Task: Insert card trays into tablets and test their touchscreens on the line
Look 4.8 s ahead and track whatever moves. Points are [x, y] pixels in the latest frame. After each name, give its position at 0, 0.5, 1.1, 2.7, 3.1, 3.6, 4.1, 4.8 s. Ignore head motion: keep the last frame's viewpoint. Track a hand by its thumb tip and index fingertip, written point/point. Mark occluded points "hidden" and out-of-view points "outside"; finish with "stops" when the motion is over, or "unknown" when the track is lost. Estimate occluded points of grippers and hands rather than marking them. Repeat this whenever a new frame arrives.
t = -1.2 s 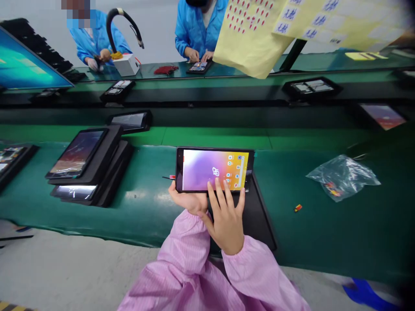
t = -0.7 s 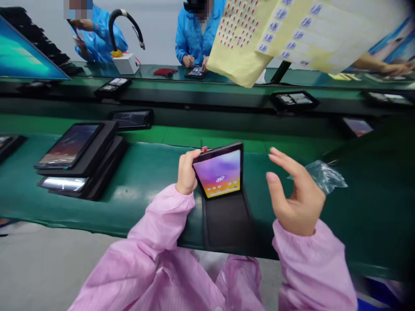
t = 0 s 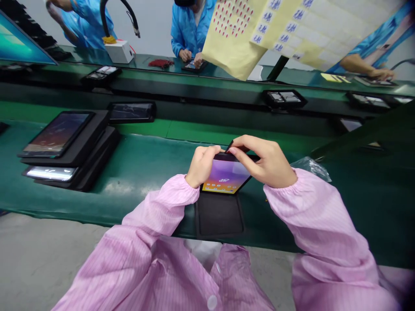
tablet in black folio case: [226, 175] [227, 174] [217, 199] [264, 125] stops
tablet in black folio case: [132, 111] [132, 111] [132, 111] [151, 114] [115, 165] [122, 163] stops
tablet in black folio case: [57, 134] [57, 134] [57, 134] [57, 134] [57, 134] [64, 135] [181, 169] [213, 194]
small red and white card tray: [228, 151] [229, 150] [262, 160] hidden [135, 139] [102, 107] [217, 142] [229, 185]
left hand: [220, 145]/[224, 152] [219, 143]/[224, 154] [201, 159]/[206, 162] [143, 114]/[131, 123] [106, 189]/[104, 190] [46, 149]/[36, 162] [171, 218]/[159, 195] [204, 184]/[196, 170]
right hand: [232, 150]/[230, 154] [231, 152]/[232, 150] [268, 154]/[268, 157] unknown

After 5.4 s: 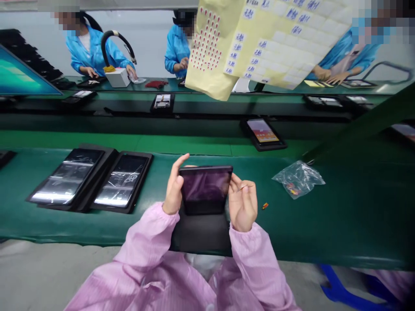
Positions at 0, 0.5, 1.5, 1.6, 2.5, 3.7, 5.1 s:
tablet in black folio case: [206, 187] [204, 193] [165, 209] [165, 208] [198, 183] [199, 180] [198, 176]
small red and white card tray: [243, 187] [230, 204] [190, 187] [191, 187] [198, 150] [199, 150] [197, 147]
right hand: [246, 187]/[242, 189] [237, 203]/[235, 205] [197, 187]/[193, 191] [196, 188]/[193, 191] [215, 191]/[207, 178] [213, 197]/[212, 181] [213, 200]/[214, 184]

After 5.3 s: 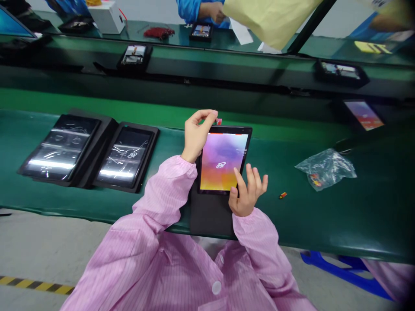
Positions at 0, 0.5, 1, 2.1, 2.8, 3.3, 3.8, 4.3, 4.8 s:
right hand: [233, 188]/[235, 170] [234, 188]/[235, 169] [234, 187]/[235, 169] [234, 187]/[236, 169] [240, 180]/[255, 162] [240, 184]/[255, 167] [240, 184]/[252, 167] [241, 184]/[252, 167] [212, 177]/[218, 156]

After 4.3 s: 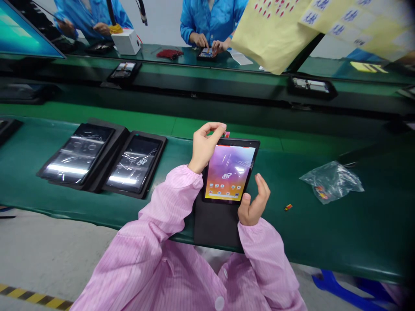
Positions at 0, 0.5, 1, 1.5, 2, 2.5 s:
left hand: [226, 125]/[226, 128] [226, 125]/[226, 128] [225, 125]/[225, 128] [225, 125]/[225, 128] [225, 125]/[225, 128] [212, 133]/[229, 148]
right hand: [246, 193]/[257, 177] [218, 185]/[225, 165] [211, 194]/[219, 174] [212, 210]/[218, 190] [207, 188]/[219, 167] [210, 212]/[216, 190]

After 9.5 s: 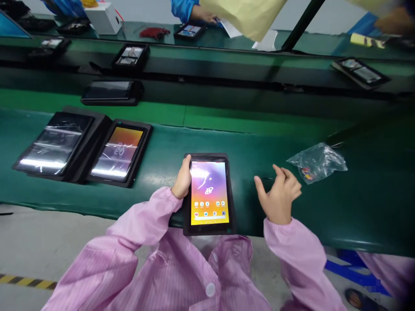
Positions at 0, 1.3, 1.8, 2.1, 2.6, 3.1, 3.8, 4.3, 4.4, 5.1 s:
tablet in black folio case: [209, 193] [249, 106] stops
tablet in black folio case: [110, 91] [107, 78] [141, 88] [179, 113] [215, 184] [216, 183] [56, 139] [50, 135] stops
left hand: [190, 153]/[197, 155] [131, 74]/[123, 80] [129, 86]/[132, 93] [159, 99]/[170, 110] [203, 132]/[209, 137] [202, 166]/[198, 154] [42, 114]/[44, 103] [104, 157]/[97, 155] [118, 153]/[102, 154] [120, 157]/[104, 160]
right hand: [256, 179]/[269, 168] [181, 102]/[187, 101] [165, 81]/[172, 87] [227, 100]/[214, 116] [242, 221]/[231, 211] [231, 172]/[240, 160] [55, 124]/[91, 111] [140, 158]/[154, 148] [132, 161]/[145, 152] [136, 124]/[143, 116]

